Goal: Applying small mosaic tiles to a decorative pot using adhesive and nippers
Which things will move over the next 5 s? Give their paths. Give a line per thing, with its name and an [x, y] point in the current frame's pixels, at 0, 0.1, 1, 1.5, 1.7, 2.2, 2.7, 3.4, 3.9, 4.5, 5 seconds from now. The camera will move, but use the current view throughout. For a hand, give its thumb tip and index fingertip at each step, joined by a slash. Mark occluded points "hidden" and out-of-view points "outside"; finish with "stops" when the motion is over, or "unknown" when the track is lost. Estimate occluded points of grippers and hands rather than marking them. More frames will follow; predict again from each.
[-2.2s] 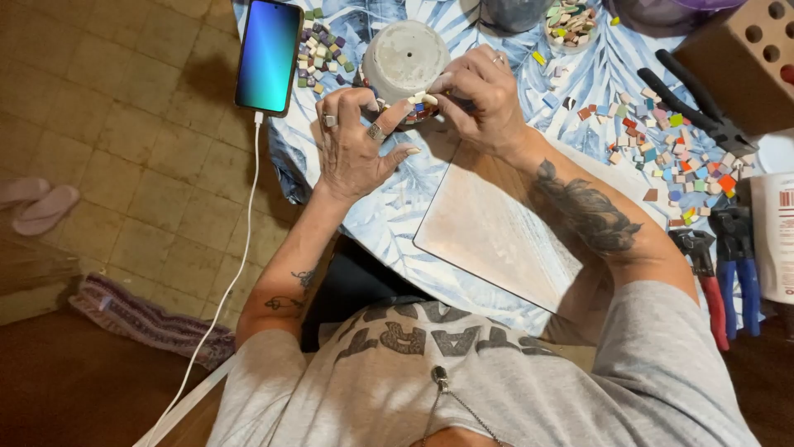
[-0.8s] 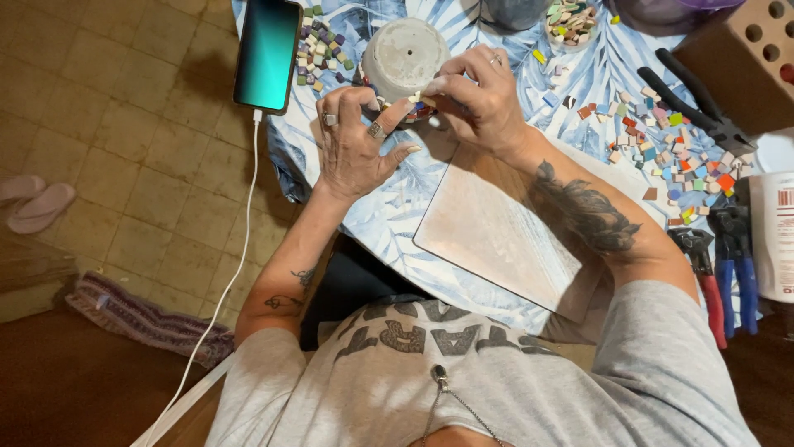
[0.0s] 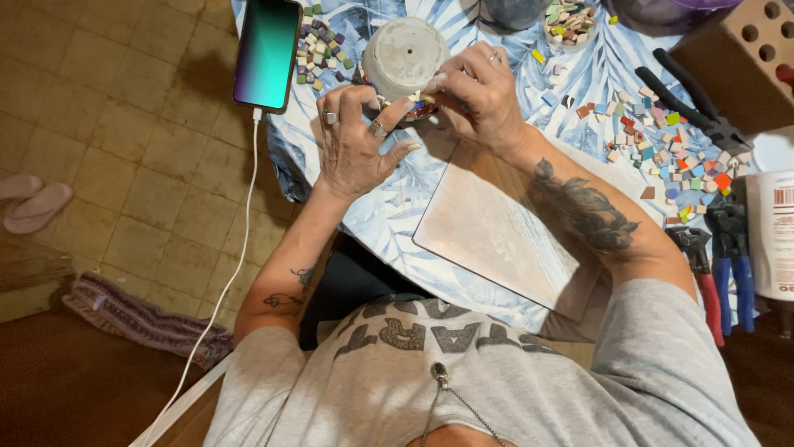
left hand: [414, 145]/[407, 99] [414, 146]/[407, 99] [413, 146]/[408, 98] [396, 117]/[385, 85] [388, 99]/[380, 77] [420, 97]/[423, 68] [436, 99]/[423, 70] [443, 95]/[425, 73] [410, 110]/[412, 64] [392, 126]/[392, 98] [423, 137]/[417, 109]
right hand: [425, 92]/[432, 84] [425, 92]/[432, 84] [430, 88]/[451, 77] [471, 81]/[479, 81] [557, 143]/[550, 156] [533, 289]/[536, 282] [527, 297]/[537, 292] [526, 294]/[533, 290] [512, 220]/[505, 220] [440, 90]/[448, 87] [444, 87]/[451, 97]

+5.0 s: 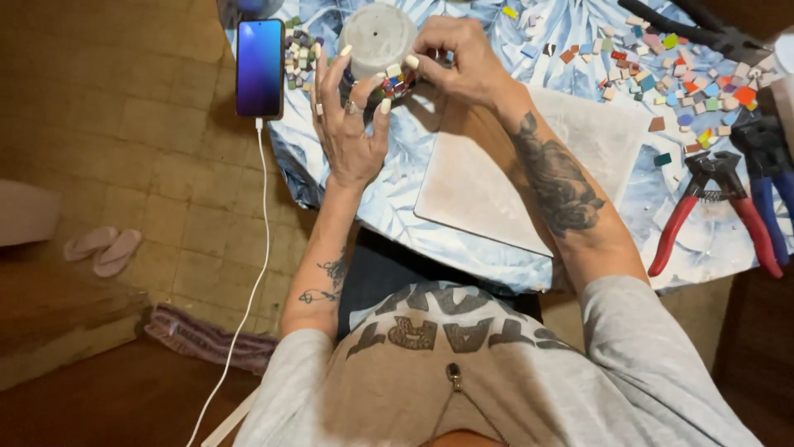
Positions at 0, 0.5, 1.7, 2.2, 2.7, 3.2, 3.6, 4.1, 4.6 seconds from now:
left hand: [386, 102]/[379, 80] [390, 98]/[386, 75] [389, 98]/[382, 78] [389, 97]/[384, 77] [389, 97]/[384, 77] [387, 99]/[384, 78] [388, 99]/[385, 79] [383, 101]/[364, 75] [382, 100]/[363, 75]

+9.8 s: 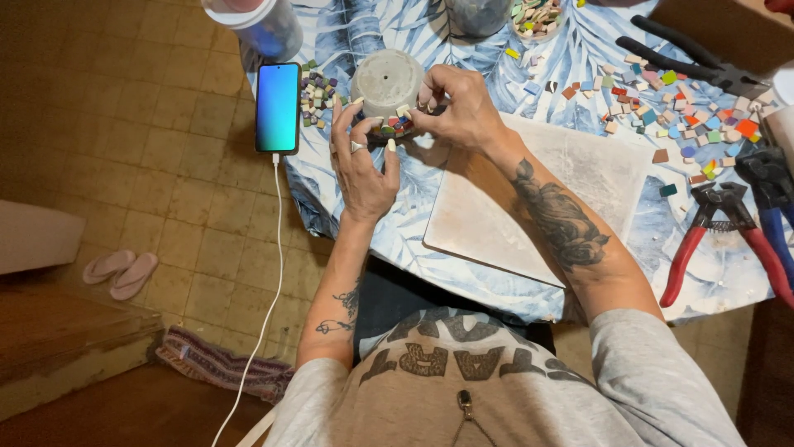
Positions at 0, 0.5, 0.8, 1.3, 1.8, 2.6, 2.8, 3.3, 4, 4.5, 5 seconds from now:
left hand: [386, 143]/[377, 122] [385, 145]/[377, 123] [386, 145]/[376, 123] [386, 142]/[374, 121] [410, 158]/[354, 103] [392, 148]/[333, 97] [389, 144]/[329, 95] [390, 144]/[330, 95] [390, 145]/[332, 96] [509, 177]/[498, 123] [576, 174]/[569, 121]
right hand: [413, 109]/[432, 103] [413, 109]/[430, 105] [414, 110]/[433, 105] [414, 110]/[433, 105] [440, 77]/[426, 36] [434, 78]/[425, 41] [436, 75]/[428, 41] [434, 79]/[426, 44] [434, 79]/[428, 45] [583, 81]/[571, 69] [717, 127]/[720, 130]

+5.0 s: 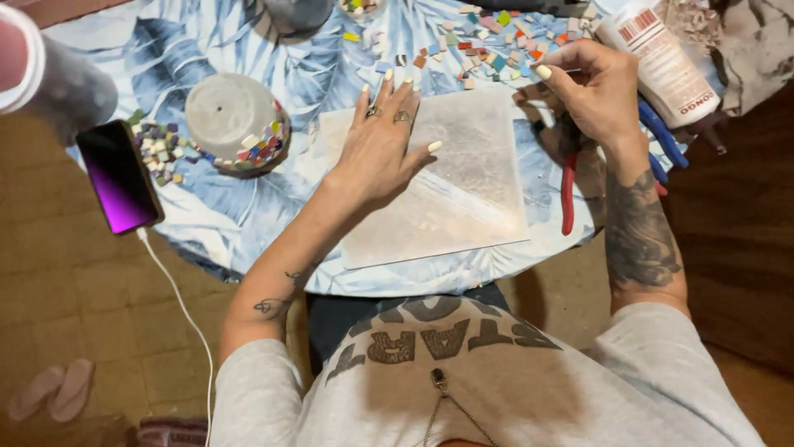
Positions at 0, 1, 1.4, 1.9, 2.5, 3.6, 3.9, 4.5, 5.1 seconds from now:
small reddish-brown mosaic tile: hidden hidden hidden hidden hidden [447, 45] [444, 48] [439, 54] [432, 60]
left hand: [438, 147]/[415, 94] [456, 164]/[449, 104] [446, 169]/[446, 113] [433, 165]/[433, 118] [433, 156]/[426, 110] [426, 137]/[417, 92] [426, 139]/[416, 95] [427, 137]/[416, 97] [422, 140]/[409, 104]
right hand: [539, 64]/[544, 65] [478, 43]/[482, 41] [467, 47]/[468, 38] [464, 47]/[468, 40] [476, 16]/[481, 21] [456, 45]/[443, 48] [460, 47]/[441, 44] [456, 57]/[440, 53] [438, 67]/[436, 59]

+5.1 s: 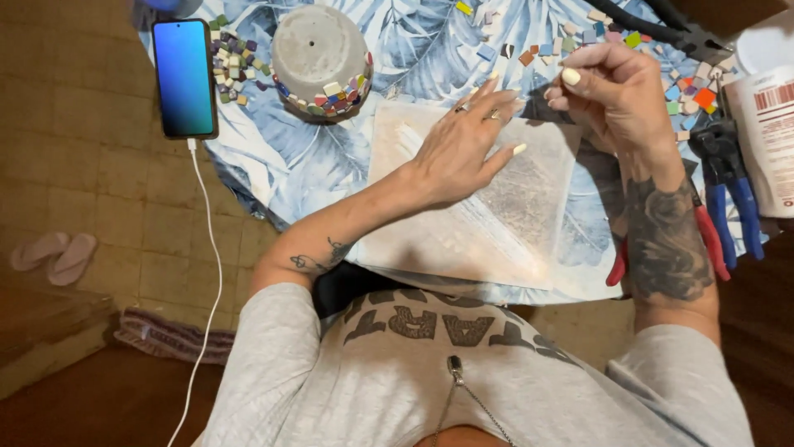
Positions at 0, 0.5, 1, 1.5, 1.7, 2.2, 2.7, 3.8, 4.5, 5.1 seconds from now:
blue-handled tile nippers: [727, 180] [727, 180] [727, 180] [727, 180] [727, 180] [727, 180] [727, 180] [727, 180] [743, 166] [614, 153]
small reddish-brown mosaic tile: [561, 67] [481, 69] [407, 70] [337, 72] [337, 73] [335, 73] [389, 106] [574, 157] [610, 100] [612, 83]
left hand: [515, 147]/[515, 105] [368, 181]/[371, 160] [317, 185]/[322, 167] [321, 185]/[326, 167] [321, 185]/[325, 167] [322, 182]/[326, 164] [375, 132]/[384, 106] [566, 154]/[559, 170] [601, 96]/[595, 112] [600, 76]/[587, 95]
right hand: [565, 76]/[565, 67] [350, 71]/[355, 75] [336, 71]/[345, 69] [341, 66]/[345, 66] [338, 66]/[345, 65] [337, 63]/[354, 63] [388, 91]/[397, 92] [732, 225]/[777, 212] [720, 213]/[770, 222] [604, 202]/[578, 216]

